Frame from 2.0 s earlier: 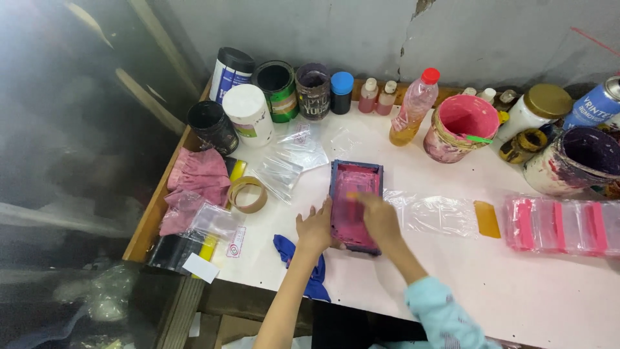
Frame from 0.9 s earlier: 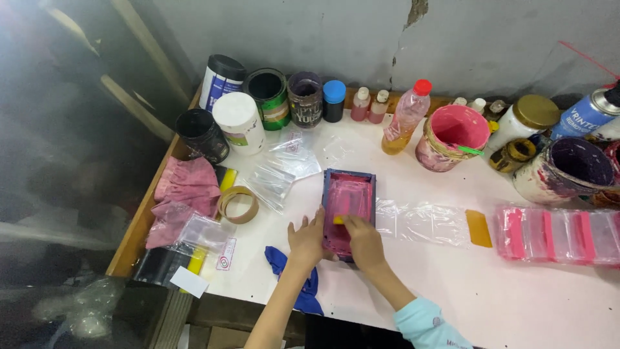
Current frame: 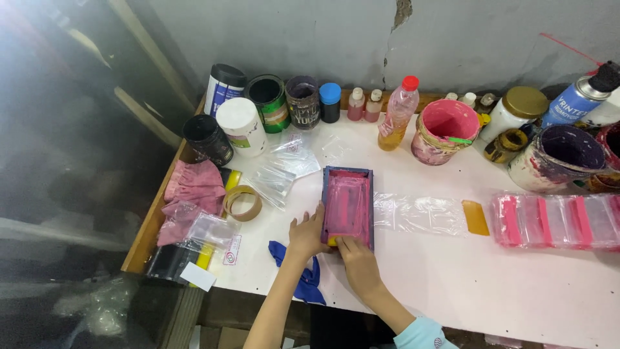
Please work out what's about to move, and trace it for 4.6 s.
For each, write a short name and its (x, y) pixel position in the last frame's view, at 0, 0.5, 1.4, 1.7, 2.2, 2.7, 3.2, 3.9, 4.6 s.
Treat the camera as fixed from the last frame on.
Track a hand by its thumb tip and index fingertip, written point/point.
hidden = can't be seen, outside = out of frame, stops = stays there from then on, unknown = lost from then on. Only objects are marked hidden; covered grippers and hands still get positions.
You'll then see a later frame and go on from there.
left hand: (334, 252)/(321, 202) (338, 262)/(323, 202) (329, 205)/(322, 204) stops
right hand: (345, 251)/(337, 238) (336, 261)/(334, 242) (385, 206)/(376, 202) stops

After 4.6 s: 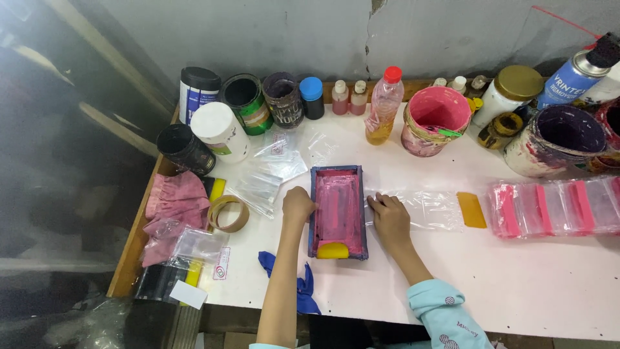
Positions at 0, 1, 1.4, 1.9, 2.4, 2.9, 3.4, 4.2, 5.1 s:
blue screen-printing frame with pink ink: (338, 211) (338, 211) (338, 211) (337, 211) (330, 207) (298, 201) (384, 231) (379, 220) (374, 219)
yellow squeegee: (332, 251) (332, 251) (332, 251) (332, 251) (321, 249) (286, 255) (374, 278) (375, 264) (371, 260)
left hand: (318, 207)/(307, 208) (316, 208)/(308, 207) (314, 208)/(307, 207) (314, 208)/(307, 209) (309, 207)/(300, 206) (272, 203)/(263, 198) (352, 220)/(343, 223) (356, 239)/(349, 218) (347, 235)/(346, 215)
right hand: (376, 205)/(368, 200) (375, 204)/(367, 202) (376, 205)/(368, 201) (376, 206)/(368, 201) (373, 203)/(369, 201) (381, 206)/(376, 194) (414, 255)/(408, 251) (406, 237)/(402, 238) (400, 231)/(397, 228)

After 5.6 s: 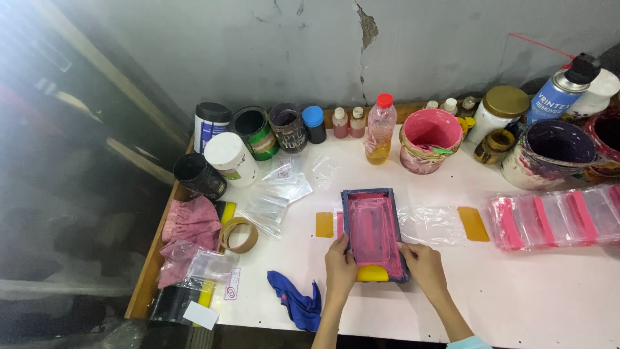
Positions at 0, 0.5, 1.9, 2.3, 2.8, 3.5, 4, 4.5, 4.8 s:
yellow squeegee: (372, 274) (372, 270) (371, 270) (367, 269) (362, 252) (360, 212) (368, 247) (365, 221) (360, 239)
left hand: (347, 251)/(347, 230) (347, 247)/(347, 228) (321, 227)/(326, 212) (353, 268)/(355, 209) (344, 265)/(348, 204) (343, 259)/(347, 203) (346, 266)/(347, 204) (341, 260)/(348, 207) (340, 257)/(349, 207)
right hand: (399, 244)/(395, 243) (398, 240)/(395, 241) (401, 239)/(411, 232) (366, 280)/(367, 266) (372, 256)/(368, 255) (364, 216)/(360, 212) (379, 256)/(367, 242) (375, 223)/(366, 218) (371, 238)/(359, 235)

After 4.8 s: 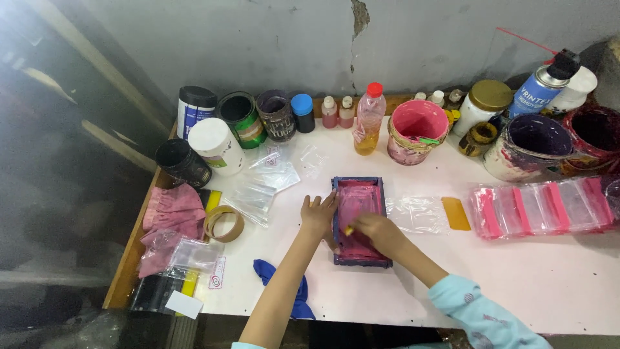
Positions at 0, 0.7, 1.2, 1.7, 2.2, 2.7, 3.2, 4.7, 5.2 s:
yellow squeegee: (350, 230) (357, 205) (359, 195) (357, 222) (360, 246) (353, 232) (354, 195) (357, 212) (354, 194)
left hand: (329, 246)/(339, 198) (329, 246)/(339, 197) (330, 224)/(344, 200) (325, 230)/(340, 196) (338, 256)/(339, 195) (328, 215)/(340, 196) stops
right hand: (361, 228)/(349, 225) (367, 208)/(355, 204) (368, 196)/(357, 192) (367, 227)/(356, 222) (370, 261)/(362, 244) (367, 240)/(356, 232) (362, 200)/(351, 190) (369, 223)/(356, 210) (367, 197)/(353, 193)

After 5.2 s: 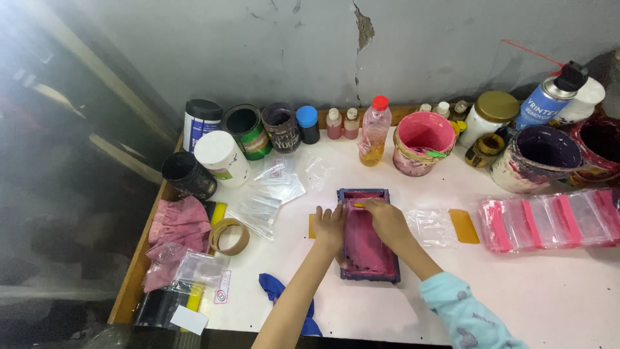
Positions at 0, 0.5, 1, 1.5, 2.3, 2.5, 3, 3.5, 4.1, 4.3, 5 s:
yellow squeegee: (360, 205) (358, 257) (353, 221) (368, 216) (361, 209) (358, 209) (362, 249) (361, 247) (379, 259) (370, 225) (367, 210)
left hand: (333, 231)/(347, 207) (335, 231)/(346, 208) (331, 233)/(346, 208) (334, 232)/(347, 207) (335, 233)/(345, 206) (334, 231)/(346, 208) (342, 265)/(346, 225) (354, 276)/(346, 245) (361, 279)/(349, 254) stops
right hand: (373, 208)/(359, 204) (371, 262)/(360, 254) (361, 222)/(349, 215) (380, 219)/(367, 218) (374, 214)/(359, 208) (367, 214)/(353, 203) (380, 262)/(363, 246) (370, 258)/(359, 247) (388, 246)/(377, 256) (386, 223)/(366, 223) (388, 223)/(361, 209)

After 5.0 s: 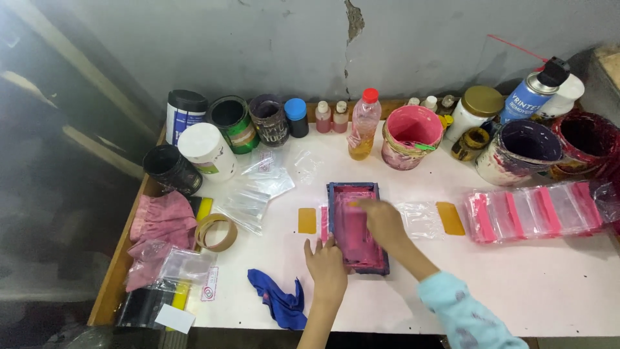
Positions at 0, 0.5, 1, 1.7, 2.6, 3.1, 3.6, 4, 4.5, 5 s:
yellow squeegee: (356, 204) (357, 240) (346, 208) (346, 197) (347, 208) (349, 223) (352, 246) (354, 258) (352, 202) (359, 223)
left hand: (351, 269)/(339, 248) (337, 261)/(338, 250) (352, 271)/(337, 249) (354, 271)/(339, 251) (351, 270)/(338, 248) (351, 269)/(339, 249) (336, 261)/(338, 249) (344, 267)/(337, 252) (344, 270)/(339, 216) (346, 275)/(336, 215)
right hand: (378, 217)/(351, 203) (367, 254)/(361, 239) (360, 218)/(343, 208) (363, 205)/(343, 196) (355, 214)/(347, 202) (356, 233)/(349, 219) (359, 258)/(351, 243) (368, 267)/(355, 254) (358, 206)/(352, 201) (370, 228)/(358, 223)

